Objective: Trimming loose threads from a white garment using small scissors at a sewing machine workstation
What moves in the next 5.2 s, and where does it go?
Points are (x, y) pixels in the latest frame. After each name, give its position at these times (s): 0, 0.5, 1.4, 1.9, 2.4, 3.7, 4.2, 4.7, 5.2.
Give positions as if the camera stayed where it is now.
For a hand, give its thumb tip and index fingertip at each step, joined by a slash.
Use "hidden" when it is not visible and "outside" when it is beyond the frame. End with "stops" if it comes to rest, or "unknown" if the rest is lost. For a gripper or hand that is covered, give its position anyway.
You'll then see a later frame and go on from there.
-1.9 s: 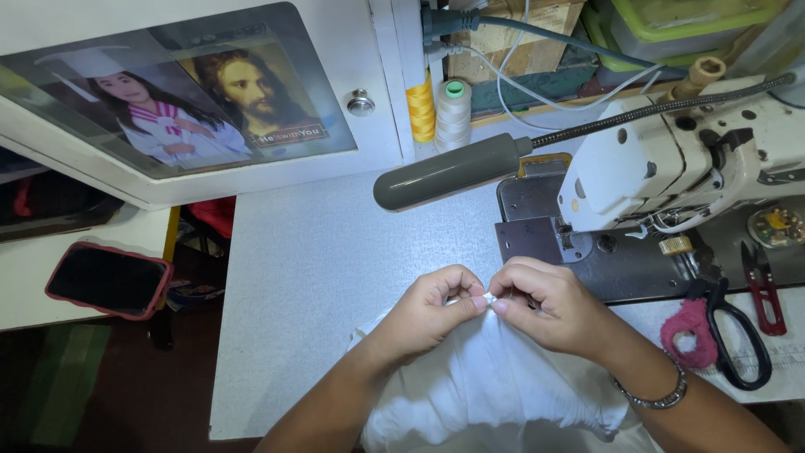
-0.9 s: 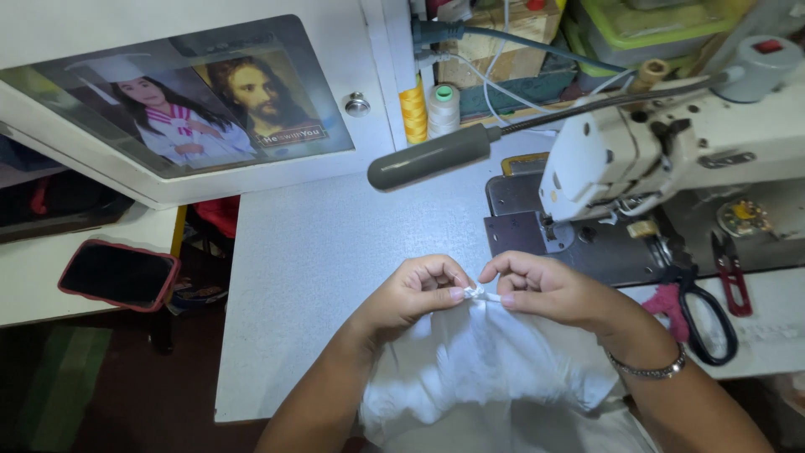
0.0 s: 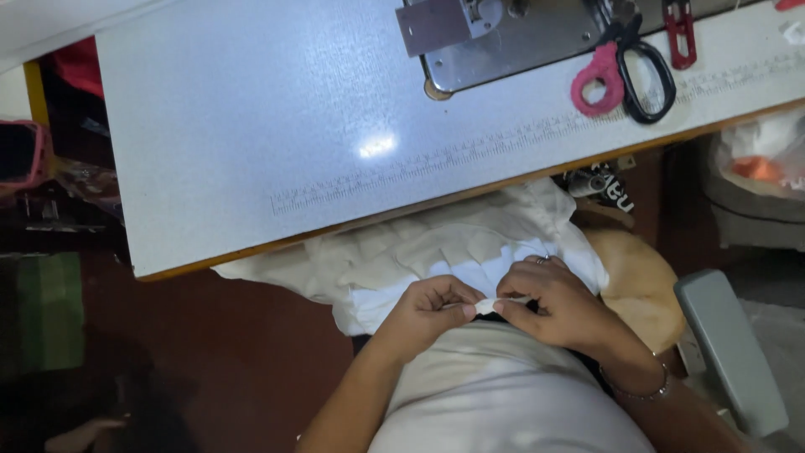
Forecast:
white garment: (434, 258) (438, 264) (427, 253) (433, 245) (416, 245) (430, 242) (427, 241) (449, 237) (438, 231)
red thread snips: (679, 28) (679, 28) (679, 28) (679, 28) (679, 28) (679, 28) (679, 28) outside (688, 0)
left hand: (476, 309)/(480, 306) (489, 311)/(485, 307) (470, 286)/(466, 283) (472, 283)/(469, 281) (464, 267)/(460, 265) (456, 268)/(472, 256) (468, 283)/(466, 256) (466, 255)/(467, 265) (457, 277)/(454, 246)
right hand: (497, 305)/(505, 308) (523, 132)/(516, 32) outside (468, 58)/(508, 3) (493, 242)/(468, 225) (496, 272)/(496, 278) (508, 257)/(503, 242) (681, 19)/outside (688, 7)/outside

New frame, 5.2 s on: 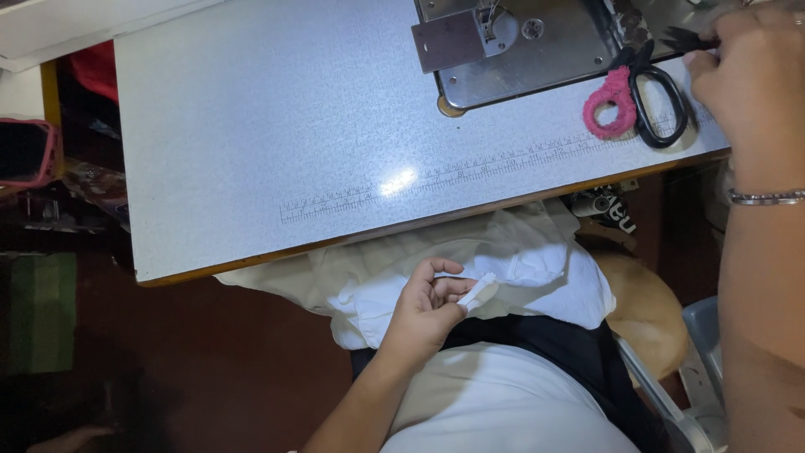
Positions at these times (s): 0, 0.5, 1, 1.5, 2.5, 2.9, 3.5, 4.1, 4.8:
white garment: (447, 258) (450, 256) (443, 260) (439, 258) (452, 260) (448, 261) (464, 271) (454, 271) (449, 268)
red thread snips: (694, 43) (763, 56) (515, 301) (503, 293) (695, 211) (518, 128) (533, 128) stops
left hand: (464, 305)/(461, 274) (473, 298)/(466, 278) (472, 287)/(475, 291) (468, 301)/(477, 286) (468, 305)/(469, 284) (459, 314)/(468, 291) (452, 344)/(460, 325) (423, 299)/(412, 267) (462, 335)/(464, 325)
right hand: (695, 50)/(713, 34) (798, 49)/(774, 44) (517, 314)/(519, 291) (509, 299)/(515, 291) (674, 227)/(692, 185) (531, 170)/(515, 146) (621, 323)/(599, 303) (514, 290)/(513, 258) (483, 327)/(490, 326)

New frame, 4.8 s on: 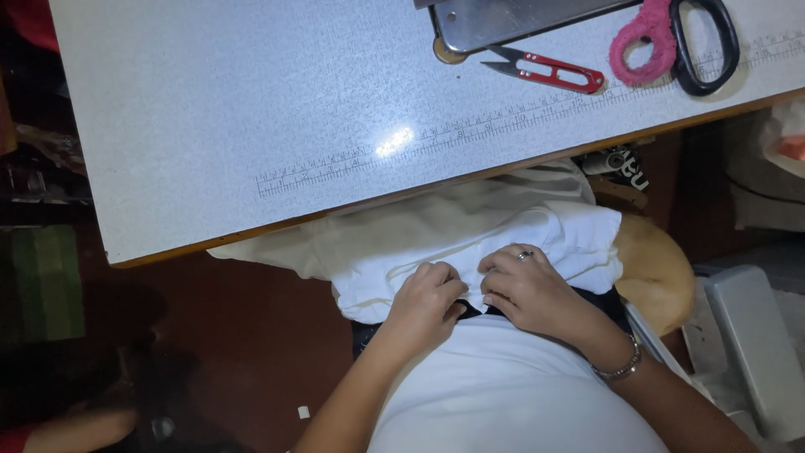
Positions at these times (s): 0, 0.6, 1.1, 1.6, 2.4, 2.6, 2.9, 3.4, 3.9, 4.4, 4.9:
left hand: (460, 306)/(462, 296) (504, 313)/(480, 280) (464, 292)/(474, 278) (465, 289)/(472, 287) (458, 298)/(472, 306) (459, 301)/(475, 300) (461, 294)/(473, 278) (467, 293)/(473, 264) (462, 277)/(458, 247) (465, 292)/(465, 250) (457, 268)/(463, 231)
right hand: (482, 298)/(489, 296) (508, 277)/(493, 275) (498, 291)/(488, 275) (492, 287)/(483, 274) (489, 285)/(489, 284) (489, 283)/(484, 280) (491, 283)/(489, 283) (492, 275)/(493, 281) (487, 268)/(475, 263) (496, 266)/(492, 268) (488, 238)/(483, 233)

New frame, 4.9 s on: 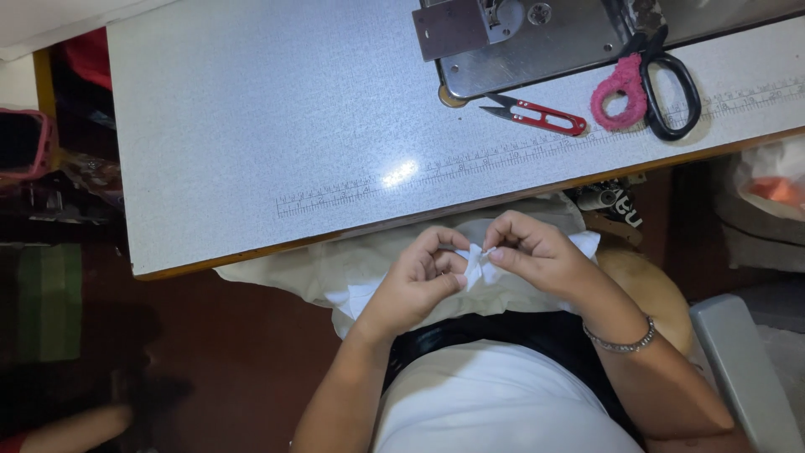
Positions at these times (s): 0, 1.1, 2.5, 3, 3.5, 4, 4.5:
left hand: (462, 280)/(469, 245) (470, 256)/(466, 220) (479, 287)/(469, 251) (474, 289)/(463, 250) (483, 290)/(464, 251) (485, 294)/(466, 254) (481, 288)/(474, 270)
right hand: (492, 252)/(486, 248) (493, 244)/(483, 240) (495, 276)/(484, 275) (494, 283)/(484, 276) (501, 273)/(497, 279) stops

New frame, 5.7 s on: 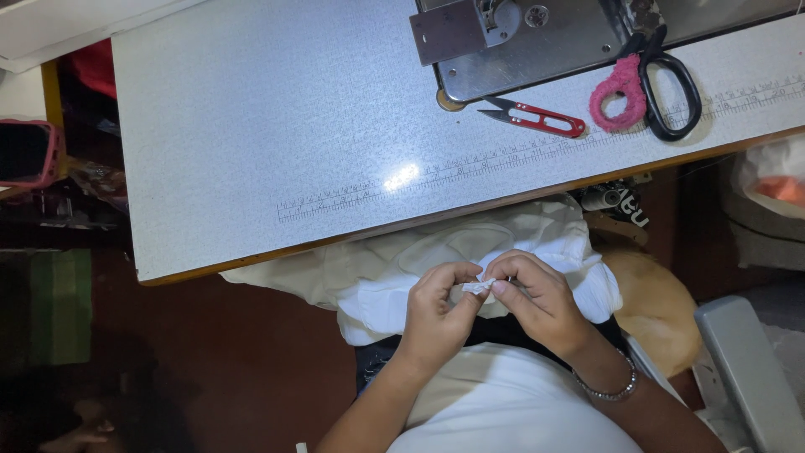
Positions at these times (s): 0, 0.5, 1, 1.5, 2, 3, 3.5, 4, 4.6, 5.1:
left hand: (484, 285)/(480, 277) (476, 286)/(478, 286) (454, 290)/(473, 298) (483, 284)/(466, 295) (479, 287)/(462, 284) (473, 286)/(457, 261) (460, 286)/(472, 298) (457, 300)/(476, 323) (459, 299)/(477, 317) (473, 310)/(471, 312)
right hand: (495, 279)/(487, 285) (498, 281)/(494, 276) (493, 287)/(486, 293) (491, 283)/(484, 288) (491, 275)/(488, 285) (492, 277)/(487, 280) (488, 283)/(478, 288) (488, 296)/(483, 303) (491, 295)/(493, 309) (499, 295)/(501, 301)

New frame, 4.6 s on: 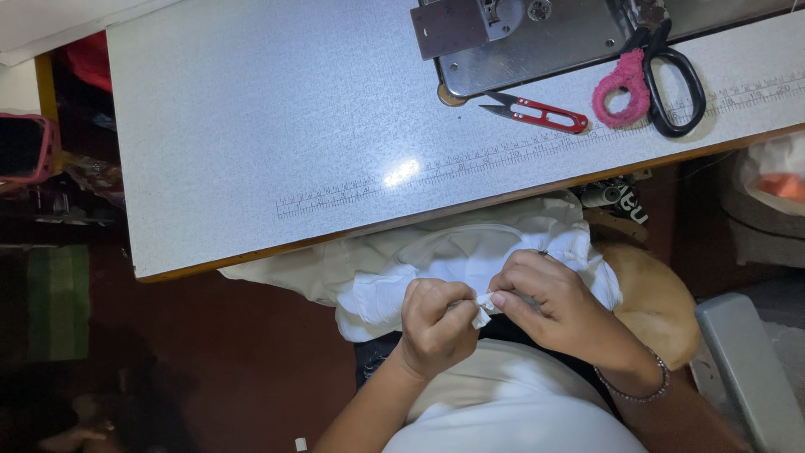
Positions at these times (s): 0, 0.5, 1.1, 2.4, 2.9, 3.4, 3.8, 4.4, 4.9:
left hand: (459, 295)/(478, 313) (474, 307)/(472, 309) (478, 297)/(464, 288) (479, 293)/(468, 273) (479, 291)/(484, 283) (472, 283)/(476, 293) (475, 288)/(478, 295) stops
right hand: (492, 291)/(494, 306) (500, 292)/(502, 298) (497, 293)/(494, 295) (492, 289)/(496, 296) (491, 289)/(496, 299) (499, 286)/(491, 273) (498, 292)/(488, 283) (496, 294)/(497, 299) (494, 297)/(496, 279)

